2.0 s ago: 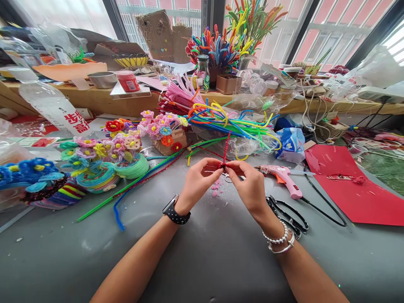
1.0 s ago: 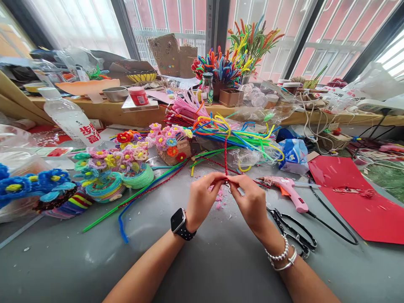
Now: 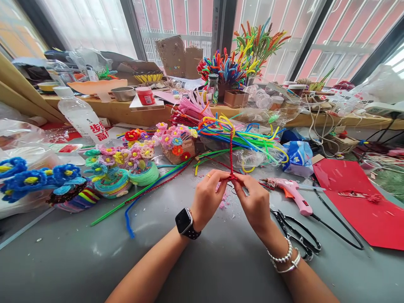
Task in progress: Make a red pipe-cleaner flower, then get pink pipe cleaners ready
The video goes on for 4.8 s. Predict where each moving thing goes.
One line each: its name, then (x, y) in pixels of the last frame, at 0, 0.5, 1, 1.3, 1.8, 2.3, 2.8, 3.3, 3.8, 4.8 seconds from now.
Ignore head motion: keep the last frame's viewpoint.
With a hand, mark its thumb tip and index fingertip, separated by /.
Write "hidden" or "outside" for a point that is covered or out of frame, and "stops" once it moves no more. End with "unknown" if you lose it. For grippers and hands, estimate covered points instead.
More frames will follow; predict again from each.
red pipe-cleaner flower: (231, 163) (227, 163) (227, 165) (237, 176) (237, 177) (238, 181) (238, 181) (237, 179) (236, 182) (226, 161)
left hand: (226, 180)/(230, 178) (227, 182)/(231, 181) (227, 182)/(231, 180) (237, 191)/(239, 193) (237, 192)/(242, 187) (230, 180)/(246, 180) (230, 178)/(245, 181) (229, 175)/(244, 179) (224, 171)/(240, 181) (209, 160)/(226, 155)
right hand: (237, 183)/(232, 175) (237, 185)/(229, 179) (237, 183)/(229, 180) (237, 181)/(234, 182) (236, 181)/(232, 181) (238, 182)/(234, 180) (236, 181)/(232, 180) (237, 180)/(233, 178) (239, 176)/(239, 175) (245, 171)/(243, 173)

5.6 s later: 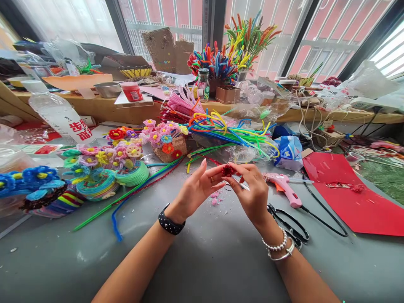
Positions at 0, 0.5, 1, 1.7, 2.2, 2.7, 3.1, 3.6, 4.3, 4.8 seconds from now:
red pipe-cleaner flower: (225, 170) (214, 169) (212, 170) (210, 166) (213, 164) (216, 161) (232, 178) (227, 181) (204, 161) (197, 163)
large black-handled scissors: (277, 215) (277, 215) (277, 215) (277, 215) (277, 215) (277, 215) (277, 215) (277, 215) (277, 215) (269, 211)
left hand: (205, 161)/(230, 167) (214, 172)/(214, 169) (216, 173)/(219, 171) (216, 171)/(217, 171) (219, 175)/(219, 174) (219, 175)/(221, 173) (231, 189)/(232, 191) (227, 186)/(226, 190) (207, 166)/(208, 168) (198, 165)/(202, 166)
right hand: (228, 178)/(229, 164) (225, 180)/(223, 173) (225, 181)/(222, 176) (223, 183)/(219, 179) (219, 185)/(218, 180) (220, 184)/(219, 181) (232, 172)/(231, 177) (235, 169)/(231, 172) (247, 187)/(249, 186) (291, 233)/(284, 222)

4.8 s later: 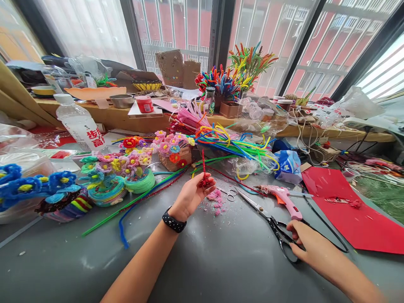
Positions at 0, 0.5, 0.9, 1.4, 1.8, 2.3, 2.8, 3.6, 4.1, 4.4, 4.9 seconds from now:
red pipe-cleaner flower: (205, 173) (211, 169) (209, 168) (208, 170) (213, 172) (217, 174) (218, 176) (222, 179) (223, 181) (224, 185) (220, 180)
large black-handled scissors: (273, 222) (272, 229) (252, 195) (274, 215) (279, 214) stops
small silver scissors: (227, 194) (227, 194) (227, 194) (227, 194) (227, 194) (227, 195) (235, 178) (238, 178) (233, 185) (231, 198) (225, 194)
left hand: (205, 175)/(209, 176) (211, 175)/(215, 174) (211, 175)/(213, 174) (211, 174)/(212, 175) (217, 179)/(217, 181) (220, 181)/(220, 183) (221, 181)/(220, 186) (224, 185)/(222, 191) (224, 186)/(223, 193) (226, 191)/(223, 196) (223, 185)/(219, 193)
right hand: (294, 247)/(287, 236) (280, 248)/(284, 248) (255, 211)/(246, 212) (288, 231)/(290, 231) (235, 198)/(235, 195) (234, 198)/(234, 199) (230, 187)/(230, 189) (231, 183)/(228, 182) (235, 194)/(219, 201) (229, 206)/(217, 210) (220, 199)/(221, 212)

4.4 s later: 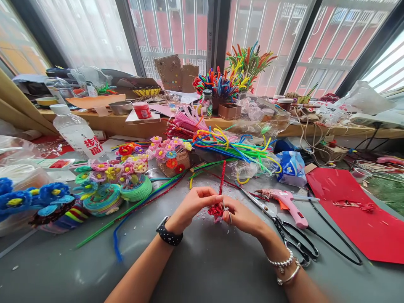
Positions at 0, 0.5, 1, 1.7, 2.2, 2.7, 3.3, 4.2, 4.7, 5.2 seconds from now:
red pipe-cleaner flower: (220, 192) (216, 187) (217, 192) (215, 191) (219, 194) (219, 195) (221, 198) (223, 203) stops
small silver scissors: (226, 209) (219, 203) (220, 205) (221, 200) (224, 199) (224, 198) (227, 195) (234, 191) (233, 190) (233, 187)
left hand: (223, 199)/(220, 205) (220, 193)/(216, 201) (220, 199)/(218, 209) (220, 199)/(215, 207) (222, 201)/(219, 210) (223, 203)/(218, 212) (224, 205)/(219, 213) (226, 211)/(220, 219) (225, 208)/(218, 215) (227, 211)/(220, 219)
right hand: (225, 216)/(214, 219) (216, 208)/(218, 221) (224, 210)/(218, 222) (222, 207)/(221, 222) (224, 204)/(221, 217) (223, 202)/(224, 215) (226, 199)/(225, 212) (237, 193)/(229, 211) (236, 188)/(232, 212) (236, 194)/(229, 210)

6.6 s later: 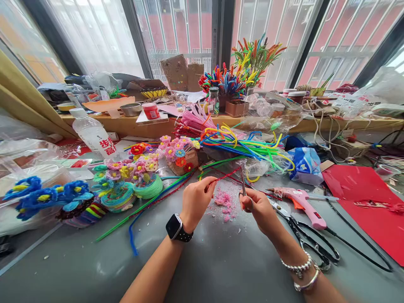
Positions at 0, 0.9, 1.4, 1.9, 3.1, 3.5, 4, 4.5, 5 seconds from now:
red pipe-cleaner flower: (218, 180) (208, 179) (223, 176) (214, 174) (214, 174) (210, 173) (215, 176) (219, 169) (227, 169)
small silver scissors: (244, 189) (240, 191) (234, 195) (229, 197) (222, 206) (222, 203) (224, 207) (224, 196) (229, 199)
left hand: (216, 184)/(217, 182) (207, 173)/(200, 172) (224, 184)/(226, 181) (215, 178)/(217, 176) (216, 180)/(217, 178) (212, 177)/(213, 174) (216, 181)/(217, 181) (217, 178)/(220, 176) (230, 191)/(226, 200)
right hand: (242, 198)/(245, 208) (229, 199)/(234, 208) (223, 203)/(225, 210) (233, 209)/(219, 216) (222, 222)/(230, 228) (215, 214)/(233, 224) (217, 222)/(233, 225) (218, 209)/(236, 217) (230, 209)/(228, 221)

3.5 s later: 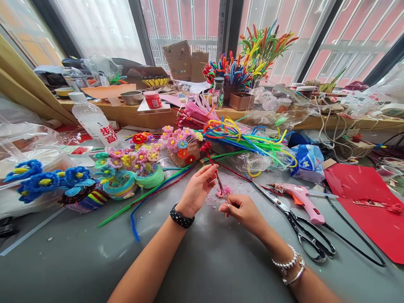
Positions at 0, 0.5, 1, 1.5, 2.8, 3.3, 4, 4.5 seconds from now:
red pipe-cleaner flower: (212, 165) (218, 168) (222, 162) (230, 162) (229, 168) (231, 168) (234, 170) (234, 171)
small silver scissors: (223, 194) (225, 199) (225, 189) (230, 191) (233, 188) (236, 187) stops
left hand: (215, 169)/(215, 166) (218, 173)/(219, 173) (220, 170)/(222, 168) (232, 183)/(228, 192) (234, 191)/(228, 199) (234, 191)/(229, 199) (238, 195)/(233, 203) (238, 196)/(232, 203)
right hand: (217, 205)/(234, 215) (218, 213)/(233, 216) (219, 201)/(237, 209) (233, 201)/(229, 212) (231, 198)/(230, 208) (233, 193)/(237, 207) (235, 192)/(235, 205) (237, 192)/(237, 207)

